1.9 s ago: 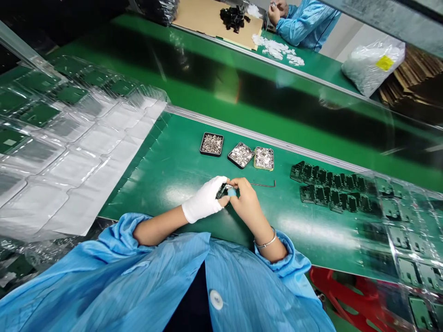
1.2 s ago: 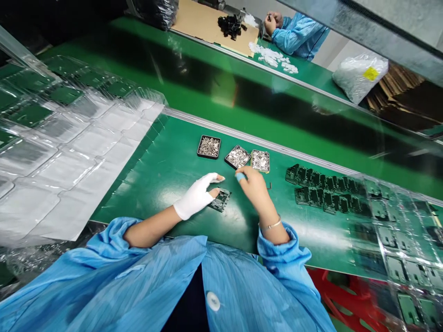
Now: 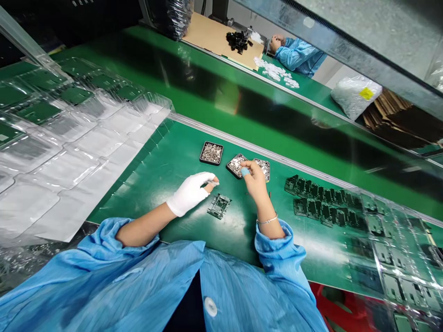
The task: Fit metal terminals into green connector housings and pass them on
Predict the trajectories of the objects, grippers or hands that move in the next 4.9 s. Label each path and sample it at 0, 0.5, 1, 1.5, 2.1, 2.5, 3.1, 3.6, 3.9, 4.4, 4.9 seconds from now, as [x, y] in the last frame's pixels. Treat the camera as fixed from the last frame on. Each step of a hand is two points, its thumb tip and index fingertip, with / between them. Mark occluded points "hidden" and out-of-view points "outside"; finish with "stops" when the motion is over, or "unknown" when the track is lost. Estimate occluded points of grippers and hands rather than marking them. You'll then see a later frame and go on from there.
green connector housing: [219, 206] [219, 206] [219, 206] [218, 200] [218, 207] [219, 208] [218, 199] [222, 202] [222, 202] [223, 202] [224, 197]
L-shaped hex key: [266, 197] [266, 197] [266, 197] [266, 197] [266, 197] [266, 197] [271, 204] [241, 201] [238, 200] [239, 202] [242, 198]
left hand: [216, 183]/[218, 184] [225, 191]/[222, 194] [220, 213]/[225, 189] [219, 206]/[224, 192] [217, 197]/[218, 199] [218, 196]/[220, 197] [213, 205]/[223, 190] [216, 208]/[220, 191] [215, 209]/[221, 192] [217, 210]/[221, 192] [221, 207]/[221, 188]
right hand: [243, 169]/[238, 165] [227, 189]/[229, 185] [235, 196]/[235, 198] [233, 203]/[226, 201] [228, 202]/[221, 199] [227, 201]/[221, 197] [252, 197]/[250, 195] [240, 206]/[233, 203] [240, 208]/[232, 204] [240, 209]/[233, 207] [243, 204]/[238, 203]

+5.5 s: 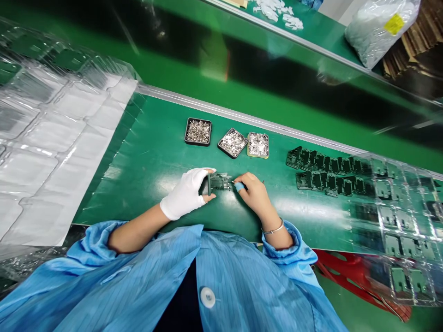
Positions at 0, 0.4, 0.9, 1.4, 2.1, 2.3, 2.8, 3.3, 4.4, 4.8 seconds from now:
L-shaped hex key: [234, 183] [230, 188] [231, 188] [230, 187] [254, 180] stops
left hand: [215, 192]/[214, 174] [213, 195]/[214, 176] [214, 194]/[215, 176] [214, 194]/[215, 177] [215, 189]/[218, 169] [212, 189]/[218, 172] [218, 189]/[221, 172] [210, 174]/[214, 164] [217, 178]/[223, 177] [220, 176]/[222, 180]
right hand: [241, 187]/[233, 185] [237, 191]/[227, 189] [238, 191]/[229, 188] [236, 192]/[228, 189] [230, 188]/[224, 186] [270, 157]/[263, 154] [269, 158]/[262, 154] [266, 158]/[261, 156] [230, 182]/[222, 180] [228, 183]/[222, 181]

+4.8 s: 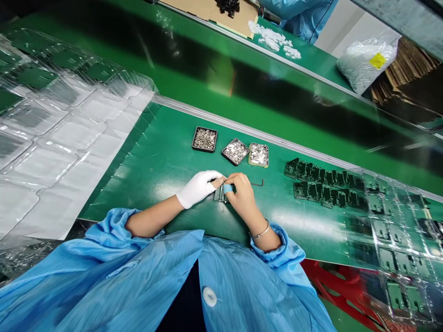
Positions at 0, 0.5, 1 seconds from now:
green connector housing: [221, 193] [222, 193] [279, 187]
left hand: [223, 181]/[224, 185] [218, 178]/[218, 172] [215, 175]/[213, 171]
right hand: [229, 188]/[224, 185] [232, 186]/[230, 177] [278, 182]/[285, 172]

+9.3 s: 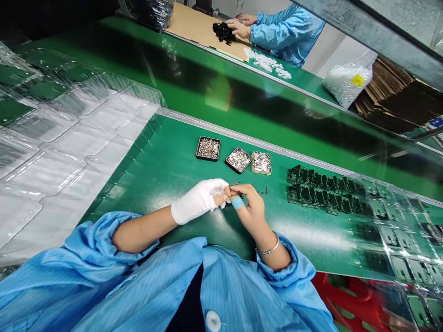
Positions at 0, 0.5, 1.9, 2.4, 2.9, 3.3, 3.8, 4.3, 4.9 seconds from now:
green connector housing: [235, 188] [235, 188] [226, 195] [227, 193] [229, 193] [225, 199] [220, 205] stops
left hand: [233, 197]/[227, 196] [227, 200]/[224, 207] [228, 201]/[234, 188] [226, 196]/[234, 186] [226, 196]/[229, 188] [226, 195]/[230, 189] [224, 193]/[227, 189] [223, 182]/[225, 184] [227, 185]/[225, 189]
right hand: [234, 196]/[228, 190] [230, 202]/[230, 205] [237, 196]/[234, 196] [238, 194]/[234, 194] [234, 196]/[231, 195] [237, 201]/[230, 190] [237, 186]/[231, 182] [246, 164]/[241, 162] [228, 184]/[230, 182]

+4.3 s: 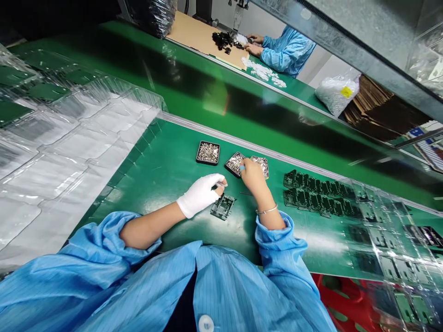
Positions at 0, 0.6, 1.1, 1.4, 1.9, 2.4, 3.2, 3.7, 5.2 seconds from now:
green connector housing: [222, 207] [222, 207] [222, 207] [222, 207] [223, 205] [220, 199] [222, 201] [215, 205] [225, 194]
L-shaped hex key: [260, 194] [260, 194] [260, 194] [260, 194] [260, 194] [260, 194] [260, 194] [260, 194] [235, 197]
left hand: [223, 186]/[226, 187] [228, 189]/[226, 192] [228, 192]/[226, 198] [228, 189]/[225, 198] [220, 213]/[228, 196] [219, 205]/[225, 191] [224, 210]/[226, 192] [215, 197]/[215, 200] [215, 208]/[219, 188]
right hand: [244, 168]/[240, 166] [229, 187]/[231, 186] [229, 190]/[229, 189] [228, 194]/[229, 195] [239, 192]/[238, 194] [233, 198]/[228, 198] [236, 202]/[227, 197] [226, 205]/[219, 203] [240, 205]/[235, 203]

